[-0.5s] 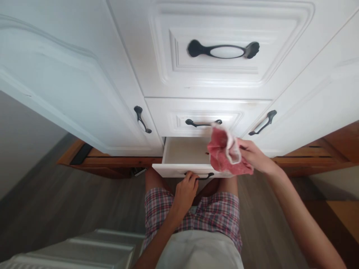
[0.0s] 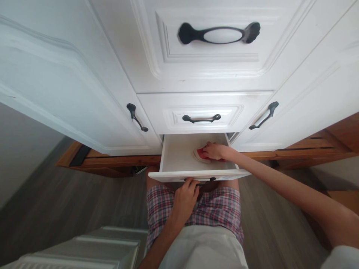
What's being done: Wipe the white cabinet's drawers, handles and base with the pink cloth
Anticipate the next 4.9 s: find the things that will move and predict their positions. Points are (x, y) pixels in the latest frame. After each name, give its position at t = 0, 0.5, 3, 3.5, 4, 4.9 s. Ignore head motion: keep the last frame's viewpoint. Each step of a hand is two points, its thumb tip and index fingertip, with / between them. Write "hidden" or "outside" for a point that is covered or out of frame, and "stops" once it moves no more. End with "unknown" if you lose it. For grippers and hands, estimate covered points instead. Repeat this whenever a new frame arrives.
pink cloth: (216, 160) (209, 168) (224, 175) (194, 180) (167, 174) (169, 158)
white drawer with black handle: (199, 169) (200, 178) (204, 183) stops
left hand: (196, 187)/(199, 184) (195, 200)/(201, 195) unknown

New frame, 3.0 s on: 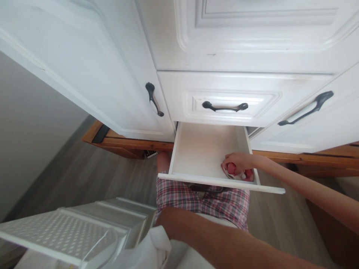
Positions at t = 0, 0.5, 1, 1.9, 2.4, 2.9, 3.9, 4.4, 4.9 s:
pink cloth: (237, 171) (204, 171) (178, 162) (182, 146) (179, 167) (198, 152) (225, 130) (205, 128) (186, 126)
right hand: (237, 172)/(227, 172) (206, 174)/(197, 176) (185, 165)/(188, 165) (177, 145)/(179, 142) (193, 163)/(198, 172) (217, 177)/(218, 176) (230, 132)/(224, 132) unknown

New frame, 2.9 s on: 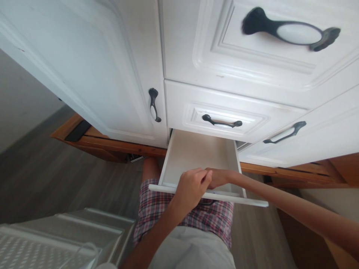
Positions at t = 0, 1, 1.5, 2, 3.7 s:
pink cloth: (192, 161) (217, 141) (198, 137) (180, 133) (190, 168)
left hand: (209, 173)/(205, 185) (212, 176)/(208, 182) (213, 179)/(209, 180) (213, 176)/(207, 179) (204, 174)/(206, 177)
right hand: (208, 188)/(209, 188) (221, 143)/(216, 143) unknown

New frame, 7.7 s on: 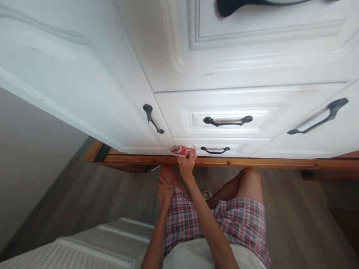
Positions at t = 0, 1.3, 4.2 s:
pink cloth: (183, 151) (199, 154) (240, 200)
left hand: (174, 179)/(161, 177) (173, 178)/(161, 176) (235, 235)/(250, 216)
right hand: (181, 154)/(181, 155) (197, 157)/(196, 157) (228, 217)/(224, 197)

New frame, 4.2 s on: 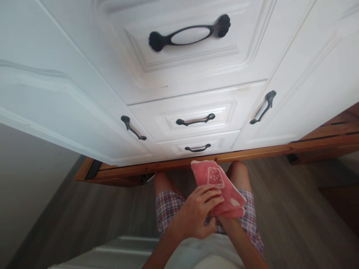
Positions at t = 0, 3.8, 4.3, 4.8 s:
pink cloth: (219, 188) hidden (170, 143) (172, 143)
white drawer with black handle: (195, 117) (219, 172) (218, 173) (218, 175)
left hand: (217, 220)/(226, 201) (209, 226)/(214, 208) unknown

